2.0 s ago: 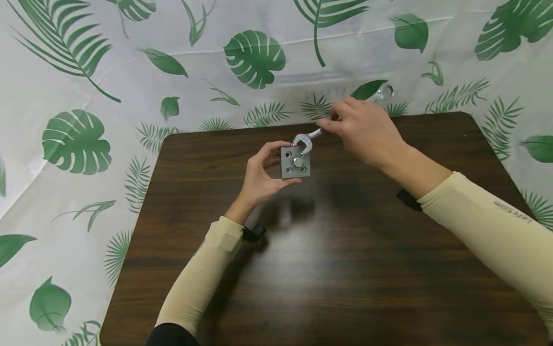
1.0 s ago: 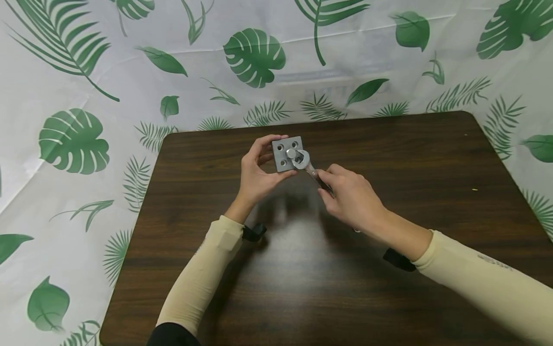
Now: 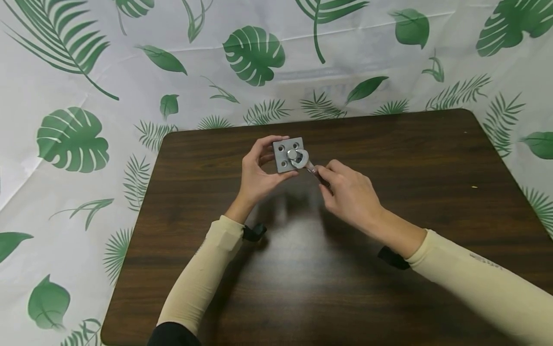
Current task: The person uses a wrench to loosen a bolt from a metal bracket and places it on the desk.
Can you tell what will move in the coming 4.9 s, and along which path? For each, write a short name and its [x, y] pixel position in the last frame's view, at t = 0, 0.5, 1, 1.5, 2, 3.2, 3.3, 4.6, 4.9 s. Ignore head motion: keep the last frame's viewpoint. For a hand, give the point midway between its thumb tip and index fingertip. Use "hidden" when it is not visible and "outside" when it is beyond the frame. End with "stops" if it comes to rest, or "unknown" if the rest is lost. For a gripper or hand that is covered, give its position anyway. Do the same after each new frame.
silver combination wrench: [330, 186] [338, 170] [338, 145] [330, 121] [319, 107] [344, 174] [338, 180] [325, 194] [325, 191]
right hand: [320, 177] [324, 169] [330, 149] [322, 130] [312, 123] [334, 166] [329, 172] [317, 185] [317, 182]

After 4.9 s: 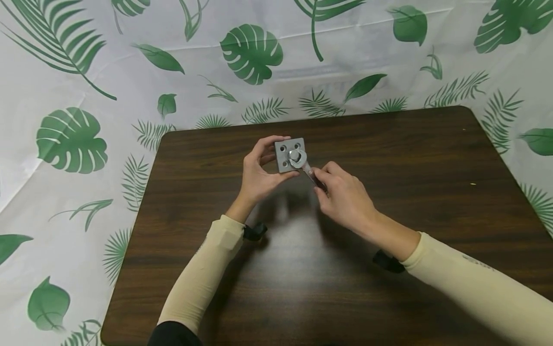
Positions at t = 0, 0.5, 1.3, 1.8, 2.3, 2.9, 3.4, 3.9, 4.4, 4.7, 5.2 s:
silver combination wrench: [324, 189] [333, 172] [335, 135] [323, 107] [309, 100] [343, 128] [338, 176] [325, 187] [312, 191] stops
right hand: [316, 180] [319, 167] [324, 141] [314, 125] [303, 122] [331, 132] [326, 169] [316, 177] [306, 182] [305, 182] [306, 177]

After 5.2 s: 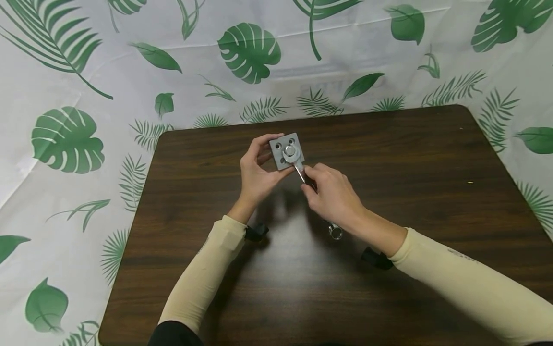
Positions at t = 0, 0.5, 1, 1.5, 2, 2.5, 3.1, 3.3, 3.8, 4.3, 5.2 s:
silver combination wrench: [311, 188] [327, 168] [330, 139] [322, 111] [311, 103] [338, 107] [360, 199] [359, 207] [357, 213] stops
silver hex bolt: [289, 151] [289, 151] [289, 155] [294, 159] [295, 162] [293, 162] [290, 160] stops
left hand: [289, 151] [289, 152] [289, 156] [294, 161] [295, 163] [293, 163] stops
right hand: [304, 177] [315, 161] [321, 144] [313, 127] [306, 122] [328, 114] [355, 188] [354, 192] [356, 193] [357, 196] [355, 178]

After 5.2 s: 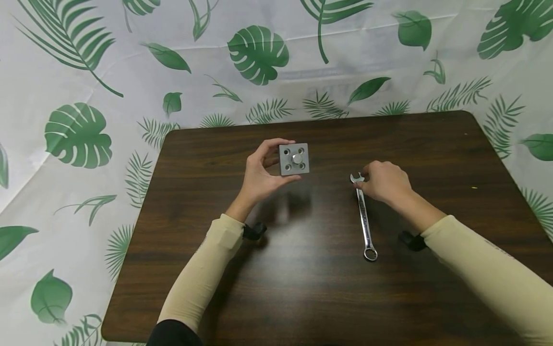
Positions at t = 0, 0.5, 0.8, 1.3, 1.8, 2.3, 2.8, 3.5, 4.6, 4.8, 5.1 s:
right hand: [360, 180] [315, 154] [297, 159] stops

